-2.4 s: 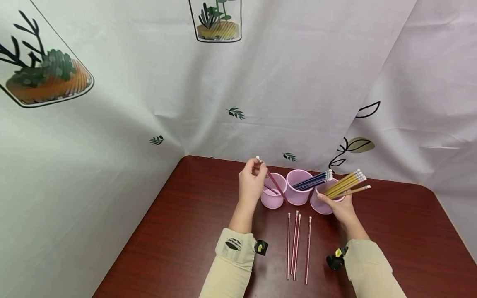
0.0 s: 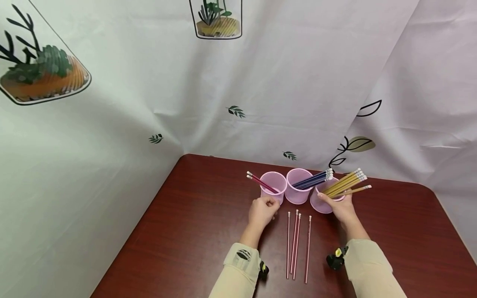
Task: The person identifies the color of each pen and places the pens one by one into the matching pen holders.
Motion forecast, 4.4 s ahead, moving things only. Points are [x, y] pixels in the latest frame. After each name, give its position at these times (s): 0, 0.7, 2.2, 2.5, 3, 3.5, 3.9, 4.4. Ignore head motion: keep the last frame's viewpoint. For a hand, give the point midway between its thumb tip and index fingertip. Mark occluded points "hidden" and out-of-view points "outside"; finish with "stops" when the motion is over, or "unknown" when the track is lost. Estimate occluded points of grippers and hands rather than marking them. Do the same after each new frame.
red pencil: [288, 245] [289, 245] [287, 232] [288, 225] [282, 198] [273, 185] [266, 175] [265, 182]
left hand: [275, 207] [287, 225] [286, 213] [287, 204] [276, 176] [264, 166] [255, 163] [255, 176]

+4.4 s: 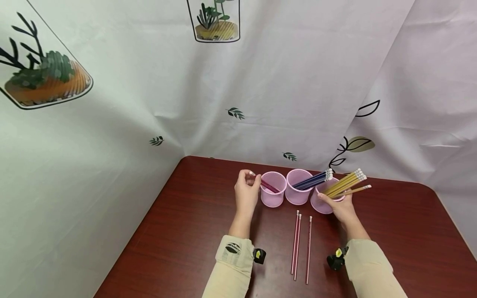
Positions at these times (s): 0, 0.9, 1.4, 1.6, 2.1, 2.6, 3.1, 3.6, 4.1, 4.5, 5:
red pencil: [295, 243] [295, 243] [295, 243] [295, 243] [295, 243] [295, 243] [292, 243] [290, 242] [292, 233] [292, 218] [283, 186]
left hand: [254, 177] [254, 185] [265, 189] [283, 202] [293, 227] [292, 229] [289, 231] [289, 230] [292, 218] [291, 203] [279, 177]

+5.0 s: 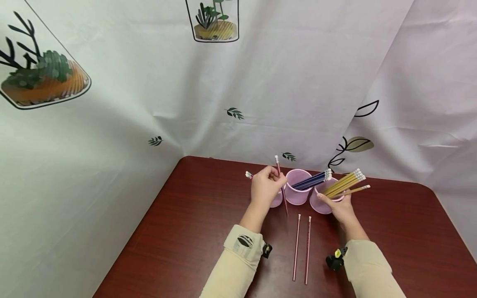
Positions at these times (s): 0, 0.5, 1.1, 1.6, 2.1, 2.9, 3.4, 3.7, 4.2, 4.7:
red pencil: [282, 186] [266, 173] [263, 183] [262, 182] hidden hidden hidden hidden hidden hidden
red pencil: [297, 248] [297, 248] [297, 248] [297, 248] [297, 248] [297, 248] [297, 248] [296, 247] [296, 247] [297, 234]
left hand: [278, 178] [258, 168] [258, 183] [258, 187] [258, 188] [293, 215] [299, 229] [297, 229] [296, 229] [296, 216]

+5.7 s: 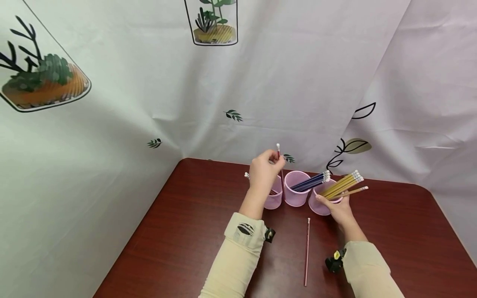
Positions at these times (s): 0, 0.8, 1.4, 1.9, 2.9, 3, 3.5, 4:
red pencil: [281, 170] [269, 181] [263, 184] [262, 183] hidden hidden hidden hidden
left hand: [279, 159] [263, 173] [258, 183] [251, 186] [300, 222] [302, 227] [306, 235] [301, 237]

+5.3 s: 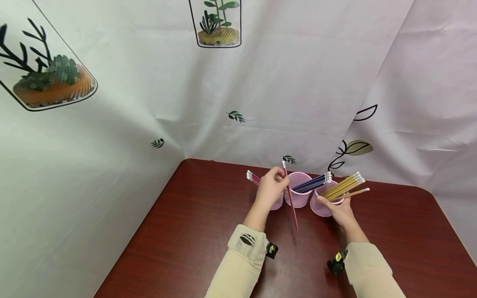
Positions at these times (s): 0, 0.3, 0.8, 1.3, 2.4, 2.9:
red pencil: [291, 195] [282, 176] [263, 170] [263, 183] stops
left hand: [286, 179] [274, 162] [251, 162] [255, 179] [255, 187] [253, 188]

